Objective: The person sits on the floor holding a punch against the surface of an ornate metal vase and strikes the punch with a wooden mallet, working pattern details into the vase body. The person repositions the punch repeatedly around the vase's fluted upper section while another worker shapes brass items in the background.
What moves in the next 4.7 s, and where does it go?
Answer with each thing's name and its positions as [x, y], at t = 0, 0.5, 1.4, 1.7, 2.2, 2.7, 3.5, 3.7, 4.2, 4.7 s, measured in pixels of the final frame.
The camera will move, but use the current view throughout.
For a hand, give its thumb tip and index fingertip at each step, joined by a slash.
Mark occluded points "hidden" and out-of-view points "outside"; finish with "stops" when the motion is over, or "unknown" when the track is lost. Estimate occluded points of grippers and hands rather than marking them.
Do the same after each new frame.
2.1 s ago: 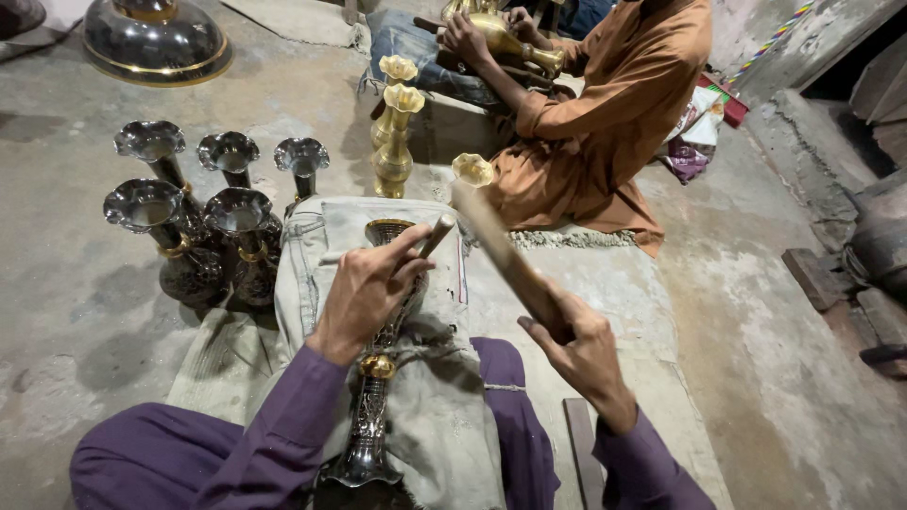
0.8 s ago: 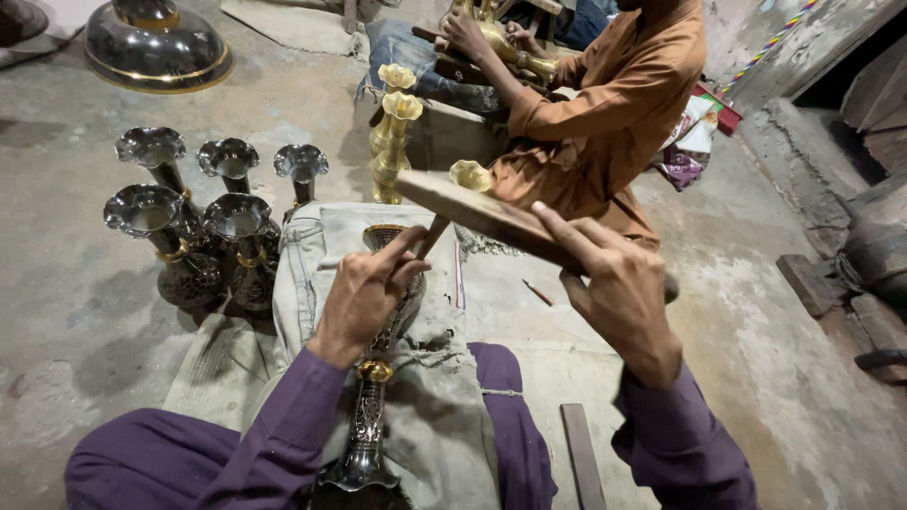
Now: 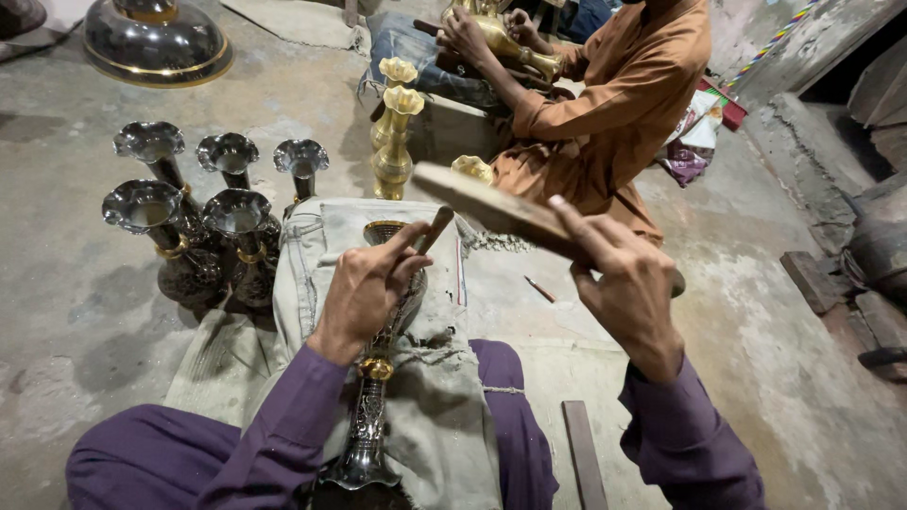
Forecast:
flat wooden mallet stick: [539, 225] [545, 243] [560, 257] [575, 229] [575, 233] [572, 244] [542, 278] [534, 313] [371, 497] [377, 501]
slim engraving punch: [428, 239] [428, 239] [434, 250] [434, 250] [435, 248] [436, 245] [435, 243] [346, 237] [302, 366] [314, 356]
left hand: [424, 257]/[429, 226] [421, 258]/[428, 224] [434, 270]/[437, 230] [434, 268]/[437, 229] [434, 266]/[439, 228] [433, 265]/[438, 229] [428, 258]/[440, 227] [356, 238]/[354, 210] [327, 384]/[307, 351] [336, 370]/[316, 343]
right hand: [570, 260]/[561, 202] [578, 281]/[570, 223] [588, 288]/[583, 233] [591, 284]/[593, 227] [588, 286]/[597, 230] [590, 293]/[592, 236] [579, 330]/[576, 270] [546, 377]/[544, 339] outside/[400, 459] [382, 496]/[364, 466]

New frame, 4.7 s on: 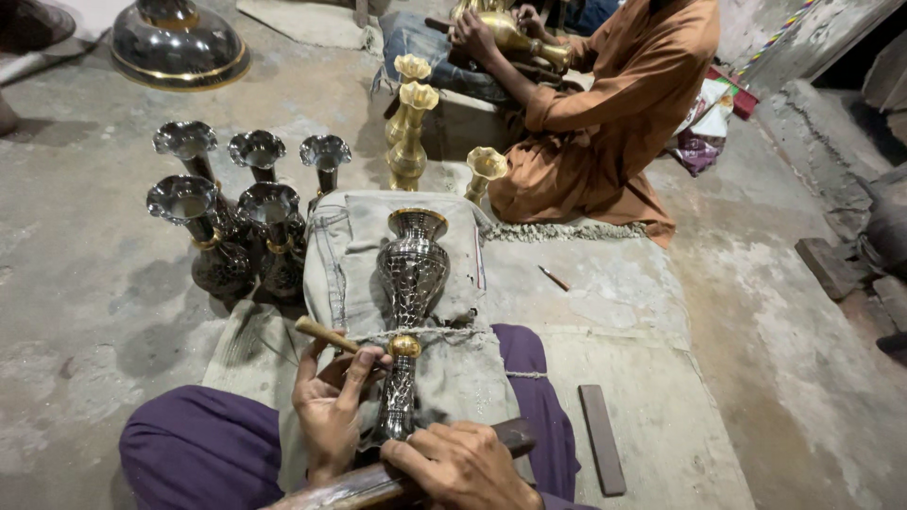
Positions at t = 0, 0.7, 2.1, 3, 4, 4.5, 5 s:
flat wooden mallet stick: [404, 476] [562, 362] [533, 301] [530, 308] [538, 300] [538, 303] [536, 309]
slim engraving punch: [340, 341] [408, 283] [449, 287] stops
left hand: [361, 354]/[341, 329] [409, 307]/[408, 265] [433, 311]/[454, 274] stops
right hand: [408, 472]/[391, 443] [475, 400]/[493, 385] [549, 338]/[556, 294] [554, 346]/[553, 301] [552, 340]/[556, 298] stops

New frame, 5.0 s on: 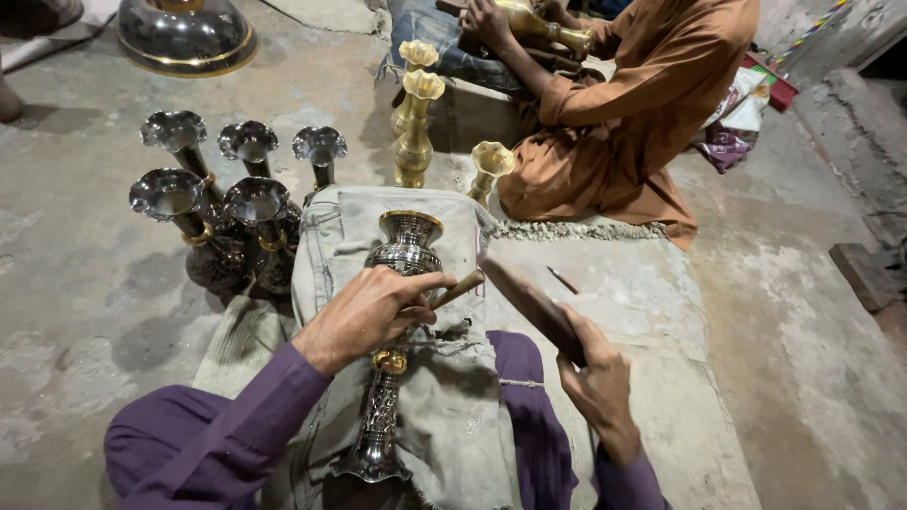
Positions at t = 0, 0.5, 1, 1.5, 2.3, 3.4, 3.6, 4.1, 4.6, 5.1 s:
flat wooden mallet stick: [541, 315] [582, 313] [596, 301] [553, 306] [579, 308] [585, 293] [550, 268] [537, 229] [540, 250] [562, 264]
slim engraving punch: [449, 295] [450, 294] [452, 295] [452, 295] [450, 293] [414, 270] [416, 273] stops
left hand: [429, 318]/[455, 278] [432, 319]/[452, 280] [435, 319]/[456, 278] [434, 319]/[454, 281] [432, 320]/[454, 280] [417, 293]/[416, 254] stops
right hand: [558, 346]/[565, 306] [559, 345]/[575, 300] [566, 338]/[577, 300] [572, 340]/[574, 299] [564, 340]/[570, 303] [534, 353]/[549, 333] [545, 325]/[568, 293] [586, 277]/[573, 219] [587, 265]/[551, 212] [591, 271]/[561, 223]

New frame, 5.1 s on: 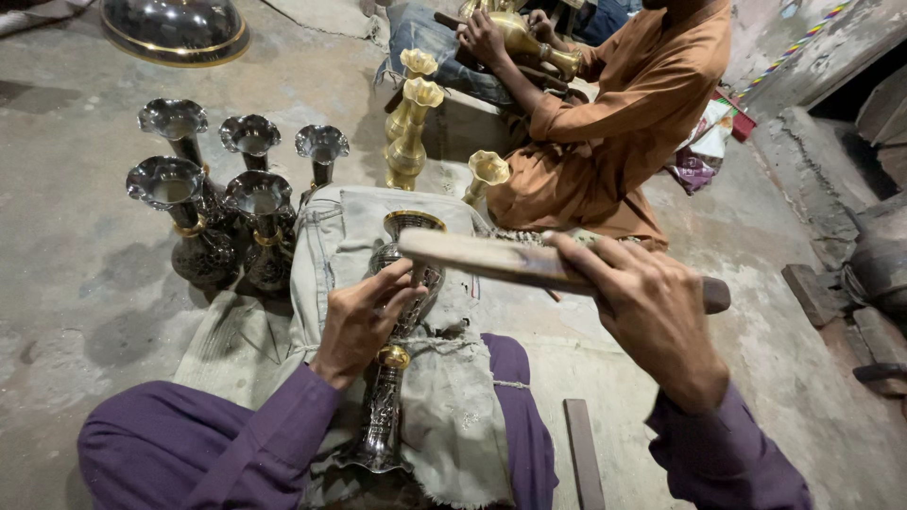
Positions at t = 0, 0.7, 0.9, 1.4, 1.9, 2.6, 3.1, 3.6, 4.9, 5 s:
flat wooden mallet stick: [556, 269] [557, 234] [551, 251] [548, 247] [550, 243] [549, 172] [543, 168] [531, 216] [523, 251] [525, 241]
slim engraving punch: [417, 276] [420, 273] [420, 270] [422, 267] [424, 265] [427, 263] [430, 262] [431, 264] [418, 266] [419, 263]
left hand: [413, 290]/[413, 257] [414, 291]/[415, 254] [414, 289]/[413, 253] [419, 290]/[420, 253] [423, 289]/[424, 250] [422, 288]/[427, 250] [423, 286]/[429, 250] [426, 285]/[432, 250] [414, 290]/[414, 251] [414, 288]/[417, 248]
right hand: [582, 277]/[557, 231] [584, 265]/[577, 220] [583, 263]/[575, 222] [579, 255]/[568, 219] [579, 250]/[559, 216] [546, 241]/[540, 201] [546, 231]/[547, 201] [567, 237]/[554, 206] [553, 277]/[522, 224] [562, 263]/[529, 208]

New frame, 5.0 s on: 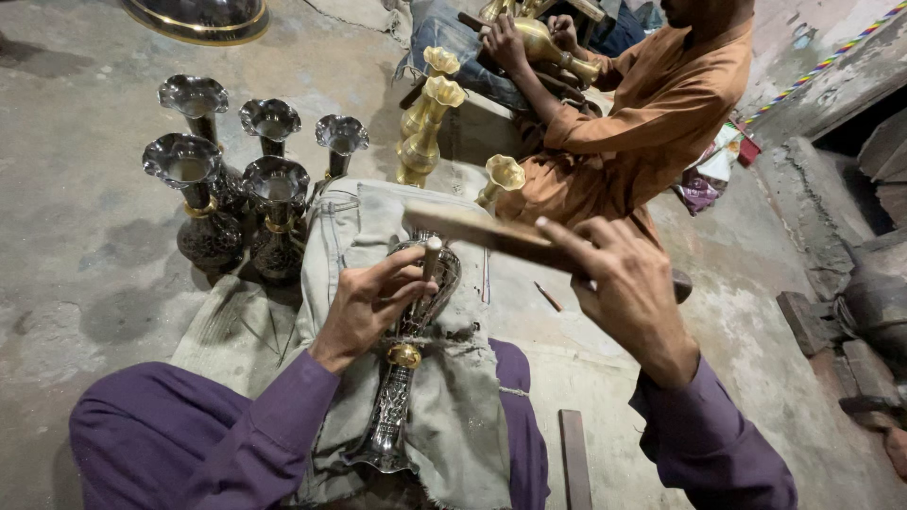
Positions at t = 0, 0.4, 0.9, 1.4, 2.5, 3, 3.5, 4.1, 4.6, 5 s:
flat wooden mallet stick: [539, 249] [529, 206] [529, 212] [535, 234] [552, 222] [528, 199] [521, 228] [520, 201] [516, 233] [517, 183]
right hand: [573, 275]/[546, 217] [584, 268]/[558, 199] [576, 255]/[555, 198] [577, 255]/[547, 201] [565, 256]/[548, 192] [575, 253]/[560, 188] [570, 251]/[548, 201] [560, 238]/[555, 195] [560, 253]/[531, 201] [552, 240]/[545, 184]

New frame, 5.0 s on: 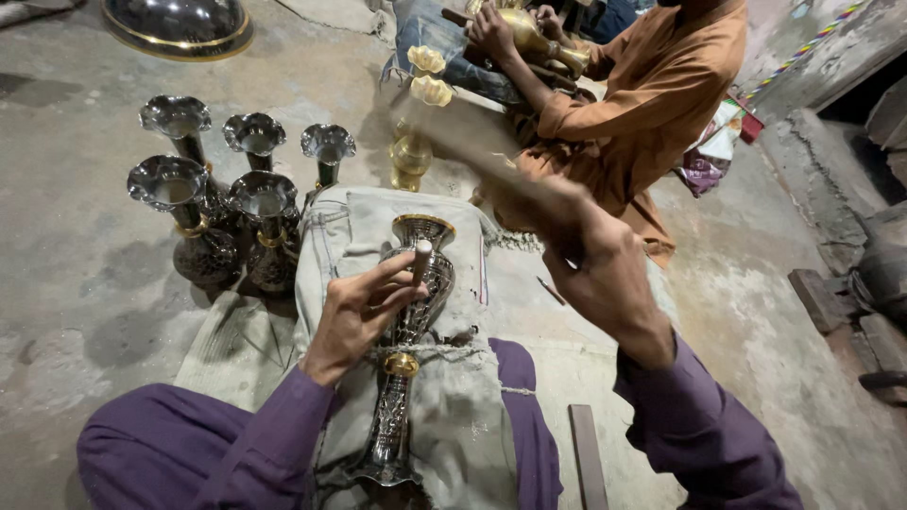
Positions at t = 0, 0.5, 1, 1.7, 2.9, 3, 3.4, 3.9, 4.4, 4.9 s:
flat wooden mallet stick: [506, 181] [485, 222] [474, 235] [540, 293] [401, 410] [442, 389] [612, 362] [600, 266] [594, 259] [557, 266]
slim engraving punch: [419, 266] [420, 267] [401, 274] [413, 250] [427, 255] [438, 259] [458, 278] stops
left hand: [411, 294]/[417, 253] [414, 295]/[420, 254] [410, 285]/[412, 256] [410, 279]/[415, 237] [414, 284]/[431, 242] [420, 288]/[441, 248] [440, 298]/[463, 261] [442, 298]/[465, 259] [444, 302]/[471, 261] [447, 301]/[473, 261]
right hand: [546, 237]/[535, 181] [540, 248]/[516, 194] [535, 264]/[502, 215] [497, 362]/[504, 353] [427, 483]/[437, 444] [451, 480]/[469, 410] [510, 384]/[530, 376] [555, 332]/[579, 308] [583, 321]/[602, 288] [596, 316]/[607, 280]

